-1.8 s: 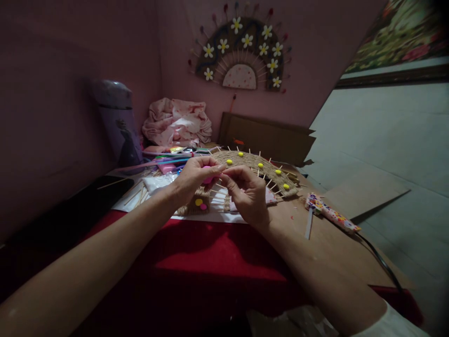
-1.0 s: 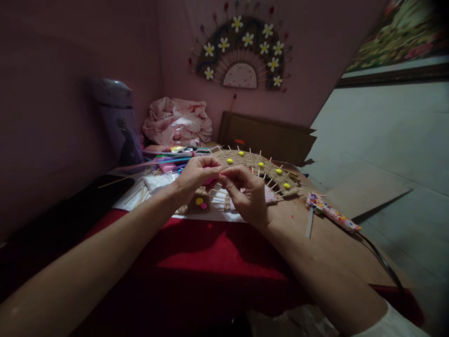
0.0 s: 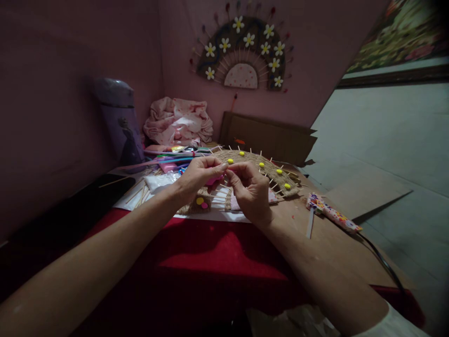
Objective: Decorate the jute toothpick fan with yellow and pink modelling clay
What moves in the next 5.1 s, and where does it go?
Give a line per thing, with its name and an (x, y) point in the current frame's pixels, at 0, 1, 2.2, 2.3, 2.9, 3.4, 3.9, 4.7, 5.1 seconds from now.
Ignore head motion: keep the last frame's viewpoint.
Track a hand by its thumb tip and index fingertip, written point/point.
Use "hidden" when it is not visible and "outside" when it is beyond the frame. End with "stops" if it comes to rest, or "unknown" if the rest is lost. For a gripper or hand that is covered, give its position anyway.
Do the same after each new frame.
left hand: (236, 165)/(224, 175) (238, 166)/(224, 175) (224, 181)/(222, 180) (219, 187)/(221, 185) (233, 167)/(224, 165) (232, 166)/(219, 176) (235, 165)/(221, 177) stops
right hand: (226, 172)/(227, 172) (227, 176)/(226, 173) (224, 185)/(217, 177) (222, 190)/(213, 183) (221, 175)/(220, 174) (224, 174)/(224, 171) (224, 174)/(225, 170) (225, 173)/(226, 170) (227, 172)/(228, 171)

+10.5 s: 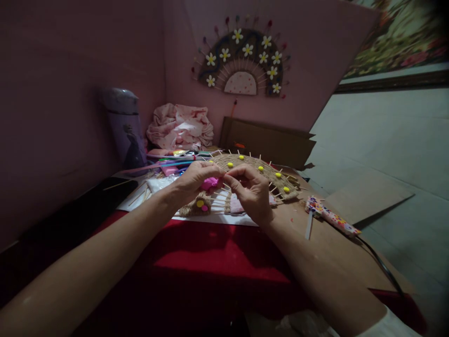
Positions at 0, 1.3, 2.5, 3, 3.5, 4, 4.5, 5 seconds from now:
left hand: (226, 173)/(221, 178) (228, 166)/(224, 175) (230, 177)/(228, 172) (235, 165)/(223, 177) (238, 170)/(224, 177) (237, 171)/(224, 181) stops
right hand: (225, 176)/(227, 180) (221, 177)/(227, 183) (227, 173)/(226, 176) (227, 175)/(225, 178) (229, 175)/(224, 175) (230, 176)/(221, 173) stops

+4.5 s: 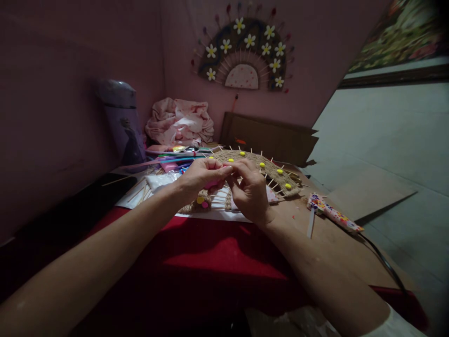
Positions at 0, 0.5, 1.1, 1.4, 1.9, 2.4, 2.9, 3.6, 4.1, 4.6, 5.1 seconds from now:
left hand: (240, 168)/(224, 178) (239, 169)/(224, 180) (235, 176)/(223, 183) (233, 179)/(222, 184) (232, 169)/(225, 181) (239, 163)/(224, 176) (238, 162)/(224, 177) (235, 161)/(229, 178) (230, 162)/(230, 179) (232, 163)/(227, 181) (230, 166)/(225, 183)

